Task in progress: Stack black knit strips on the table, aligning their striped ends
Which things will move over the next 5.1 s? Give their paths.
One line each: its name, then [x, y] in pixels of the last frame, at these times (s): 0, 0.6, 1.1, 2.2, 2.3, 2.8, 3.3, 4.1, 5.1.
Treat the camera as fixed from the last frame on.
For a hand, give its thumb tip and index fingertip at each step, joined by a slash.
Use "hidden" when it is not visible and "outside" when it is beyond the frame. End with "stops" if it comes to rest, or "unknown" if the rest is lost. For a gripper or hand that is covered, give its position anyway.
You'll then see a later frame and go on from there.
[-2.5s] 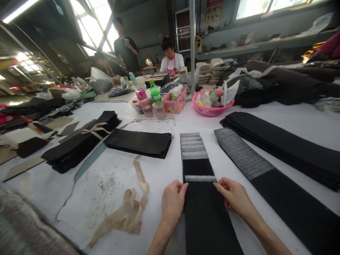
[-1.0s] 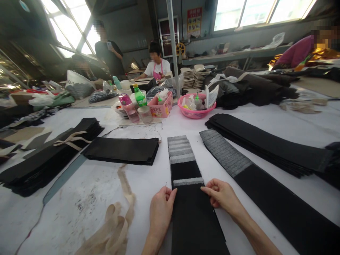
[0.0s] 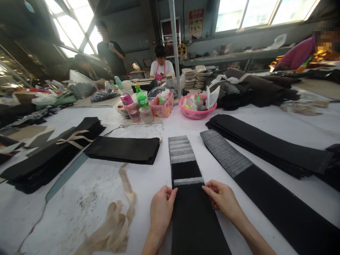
black knit strip: [197, 221] [197, 221] [196, 220] [196, 219] [196, 218] [196, 218] [197, 222] [197, 237] [197, 227]
left hand: [175, 188]/[174, 198] [175, 188]/[174, 198] [176, 188]/[174, 198] [175, 188]/[174, 199] [176, 188]/[174, 199] [176, 188]/[174, 199] [175, 188]/[174, 198] [173, 192]/[172, 194] [181, 185]/[179, 181]
right hand: [203, 186]/[206, 192] [203, 185]/[205, 191] [204, 185]/[207, 192] [203, 184]/[208, 192] [203, 184]/[208, 191] [203, 185]/[208, 191] [202, 184]/[210, 188] [196, 199]/[189, 195] [191, 183]/[190, 180]

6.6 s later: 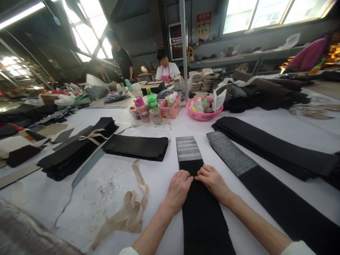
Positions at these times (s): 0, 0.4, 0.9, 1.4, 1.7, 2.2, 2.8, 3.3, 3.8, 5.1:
left hand: [192, 180]/[193, 180] [192, 181]/[194, 180] [192, 182]/[195, 180] [189, 182]/[192, 181] [190, 183]/[193, 180] [187, 183]/[190, 179] [185, 185]/[189, 178] [184, 186]/[192, 179] [182, 186]/[189, 179] [196, 184]/[204, 177]
right hand: [197, 179]/[195, 180] [198, 179]/[195, 180] [198, 179]/[195, 179] [199, 180]/[196, 181] [199, 180]/[194, 180] [201, 180]/[197, 180] [202, 181]/[198, 181] [204, 181]/[199, 180] [205, 180]/[202, 181] [210, 179]/[208, 182]

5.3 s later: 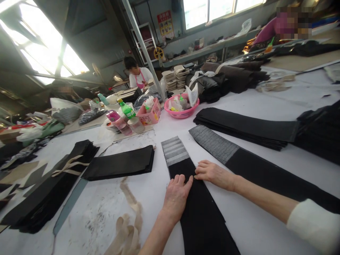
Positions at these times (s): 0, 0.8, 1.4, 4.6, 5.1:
black knit strip: [203, 216] [203, 214] [204, 215] [244, 121] [241, 123]
right hand: [199, 178]/[196, 180] [202, 177]/[198, 178] [205, 180]/[196, 179] [291, 128]/[292, 123] unknown

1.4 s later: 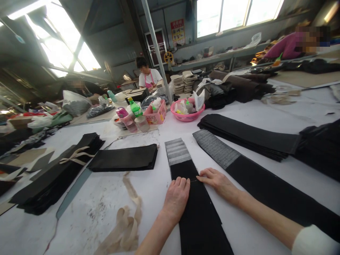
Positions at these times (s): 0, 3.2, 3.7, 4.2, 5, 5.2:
black knit strip: [201, 216] [247, 130] [244, 131] stops
black knit strip with gray end: [183, 169] [183, 169] [183, 169] [183, 169] [183, 169] [192, 195]
right hand: [205, 181]/[197, 179] [292, 140]/[294, 136] unknown

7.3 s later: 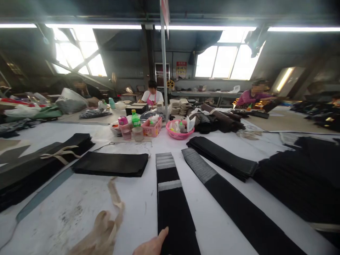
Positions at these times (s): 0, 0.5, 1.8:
left hand: outside/[166, 228] [176, 238]/[176, 220] [177, 238]/[175, 220]

